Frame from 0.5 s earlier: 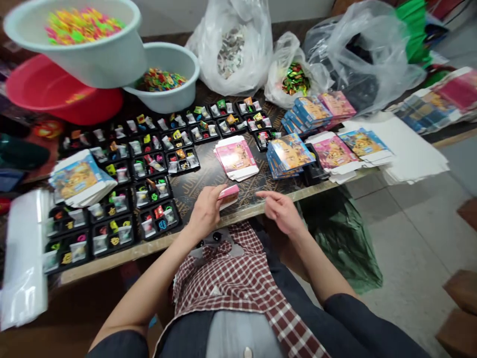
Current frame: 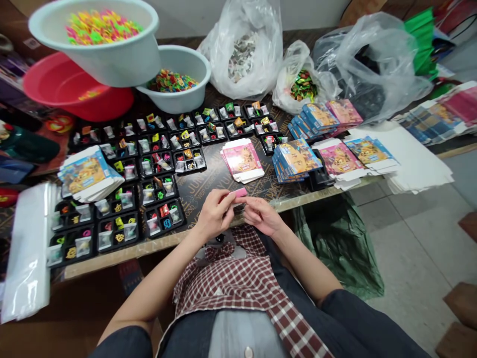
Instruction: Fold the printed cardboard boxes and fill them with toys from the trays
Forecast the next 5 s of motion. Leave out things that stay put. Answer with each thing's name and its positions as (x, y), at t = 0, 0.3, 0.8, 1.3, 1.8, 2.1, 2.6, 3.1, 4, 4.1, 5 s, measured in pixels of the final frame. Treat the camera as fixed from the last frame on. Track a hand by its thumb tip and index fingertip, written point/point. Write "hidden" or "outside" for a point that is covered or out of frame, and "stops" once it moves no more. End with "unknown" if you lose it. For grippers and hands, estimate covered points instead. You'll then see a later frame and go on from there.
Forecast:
pink printed cardboard box: (238, 197) (233, 194) (240, 211) (186, 206) (175, 200) (194, 199) (215, 200) (227, 197) (232, 201) (231, 201) (233, 208)
black tray of toys: (189, 161) (189, 161) (189, 161) (186, 162) (200, 177) (216, 184) (232, 191) (235, 191) hidden hidden hidden
left hand: (231, 203)/(239, 196) (228, 193)/(230, 188) (249, 220)/(245, 195) (194, 217)/(180, 182) (185, 209)/(162, 180) (200, 209)/(188, 175) (221, 212)/(219, 183) (235, 207)/(232, 181) (222, 202)/(223, 203) (223, 203)/(223, 204) (228, 210)/(228, 209)
right hand: (244, 199)/(231, 204) (246, 201)/(248, 189) (253, 207)/(239, 205) (191, 178)/(186, 149) (208, 188)/(197, 162) (224, 199)/(211, 166) (233, 200)/(231, 169) (241, 175)/(231, 176) (244, 188)/(241, 191) (242, 189)/(238, 192) (245, 202)/(243, 201)

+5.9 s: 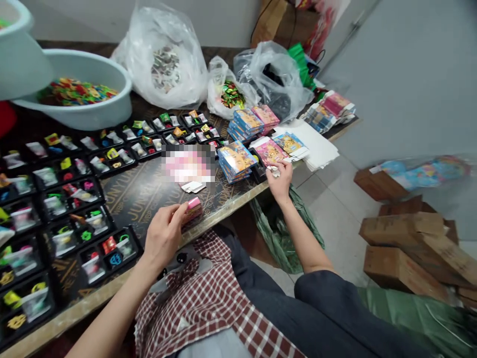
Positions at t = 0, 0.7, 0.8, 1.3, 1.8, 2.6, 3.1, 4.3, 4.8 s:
pink printed cardboard box: (192, 210) (194, 209) (194, 208) (193, 211) (195, 211) (202, 163) (195, 157) (185, 163) (185, 163)
pink printed cardboard box: hidden hidden hidden hidden hidden (172, 163) (172, 174) (168, 211) (169, 204)
stack of flat pink boxes: (189, 169) (189, 169) (189, 169) (189, 169) (189, 169) (189, 169) (175, 177) (160, 188) (160, 188)
left hand: (181, 215)/(191, 202) (180, 216)/(195, 204) (181, 214)/(194, 204) (184, 215)/(190, 208) (191, 211)/(194, 211) (188, 191)/(192, 172) (203, 187)/(202, 175) (169, 215)/(168, 214) (172, 226)/(179, 197)
right hand: (266, 170)/(266, 164) (268, 177)/(269, 180) (268, 176)/(270, 181) (202, 218)/(191, 218) (192, 222)/(196, 227) (207, 168)/(210, 147) (207, 151)/(201, 140) (170, 202)/(183, 199) (182, 198)/(182, 172)

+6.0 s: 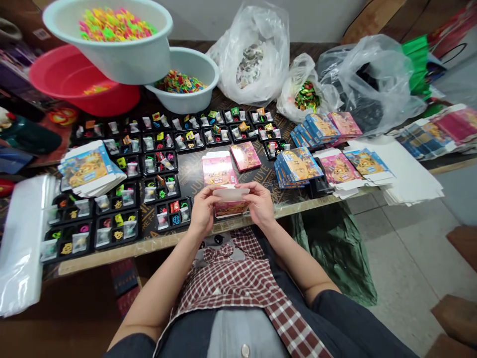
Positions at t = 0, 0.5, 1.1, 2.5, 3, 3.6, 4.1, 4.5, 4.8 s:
pink printed cardboard box: (231, 201) (230, 203) (236, 202) (247, 198) (248, 199) (248, 203) (215, 217) (216, 211) (219, 210)
black tray of toys: (275, 148) (275, 148) (275, 148) (275, 148) (275, 148) (275, 148) (275, 148) (267, 143) (267, 140)
left hand: (223, 197)/(223, 190) (223, 196)/(221, 195) (230, 198)/(235, 194) (236, 201)/(250, 191) (238, 203)/(251, 197) (242, 201)/(252, 197) (192, 219)/(210, 211) (231, 224)/(232, 202) (226, 219)/(235, 191)
right hand: (242, 194)/(242, 189) (239, 193)/(238, 193) (267, 200)/(268, 188) (296, 200)/(290, 196) (257, 206)/(244, 201) (284, 134)/(284, 130) (274, 144)/(276, 135) (266, 164)/(256, 141) (268, 162)/(256, 138)

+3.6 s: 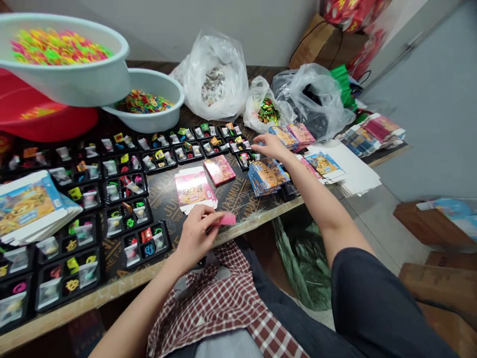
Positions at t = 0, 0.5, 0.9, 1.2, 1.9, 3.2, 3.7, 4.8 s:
pink printed cardboard box: (223, 221) (193, 239) (193, 233) (196, 232) (196, 208) (212, 215) (210, 222) (213, 227)
black tray of toys: (247, 158) (247, 158) (236, 160) (235, 157) (205, 186) (213, 221) hidden hidden
left hand: (217, 220)/(226, 213) (167, 247)/(187, 234) (212, 243)/(210, 219) (205, 239)/(212, 208) (210, 219)/(186, 186) (220, 224)/(221, 198) (198, 213)/(198, 210) (205, 228)/(205, 230)
right hand: (251, 148)/(251, 144) (245, 156)/(246, 147) (241, 176)/(228, 155) (242, 173)/(228, 152) (219, 202)/(200, 175) (227, 191)/(215, 192) (220, 200)/(216, 195) (219, 214)/(219, 214)

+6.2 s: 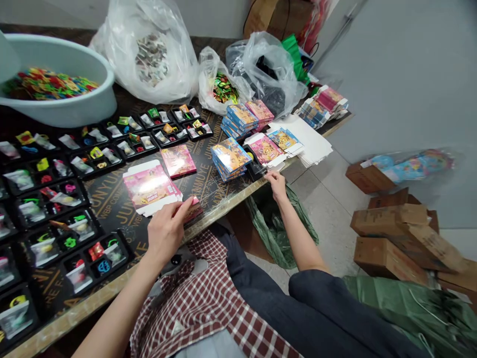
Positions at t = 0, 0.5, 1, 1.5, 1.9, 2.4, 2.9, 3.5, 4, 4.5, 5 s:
pink printed cardboard box: (191, 209) (194, 207) (193, 209) (181, 176) (178, 158) (183, 157) (196, 156) stops
pink printed cardboard box: (151, 186) (151, 186) (151, 186) (151, 186) (154, 187) (149, 188) (147, 198) (162, 198) (169, 220) (165, 214) (173, 214)
left hand: (180, 212)/(193, 198) (181, 217)/(196, 200) (186, 214)/(196, 206) (180, 215)/(179, 202) (151, 194)/(131, 181) (144, 197)/(114, 179) (135, 203)/(127, 200) (138, 197)/(131, 210) (166, 233)/(182, 206) (164, 224)/(167, 220) (143, 212)/(156, 209)
right hand: (265, 174)/(265, 178) (238, 191)/(234, 190) (198, 211)/(189, 215) (191, 191)/(190, 184) (192, 162)/(191, 158) (166, 165)/(159, 148) (178, 163)/(171, 147) (162, 186)/(171, 176) (156, 219)/(172, 208) (174, 221)/(170, 215) (176, 220)/(178, 213)

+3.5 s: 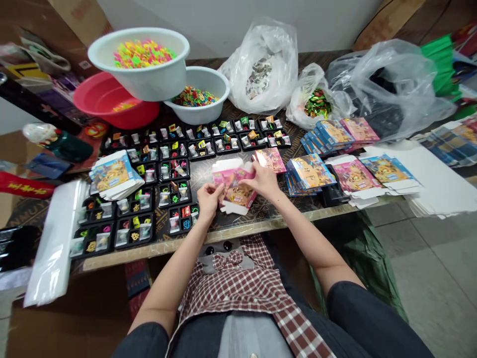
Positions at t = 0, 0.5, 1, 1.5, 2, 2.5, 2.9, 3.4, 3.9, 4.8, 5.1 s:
pink printed cardboard box: (237, 189) (246, 209) (243, 204) (246, 206) (245, 206) (245, 208) (243, 208) (262, 208) (258, 201) (255, 204) (256, 205)
left hand: (225, 182)/(216, 190) (247, 219)/(257, 202) (242, 211)/(241, 209) (233, 195)/(236, 197) (234, 206)/(236, 198) (239, 202)/(236, 200) (234, 210)/(233, 210) (247, 207)/(265, 203) (246, 203)/(263, 195) (243, 206)/(257, 195) (247, 205)/(253, 202)
right hand: (240, 180)/(249, 174) (239, 205)/(251, 201) (251, 212)/(244, 206) (248, 211)/(247, 207) (258, 199)/(251, 192) (254, 199)/(254, 199) (252, 206)/(247, 204) (351, 194)/(351, 192) (348, 195)/(347, 199) (315, 207)/(313, 207) (261, 214)/(248, 209)

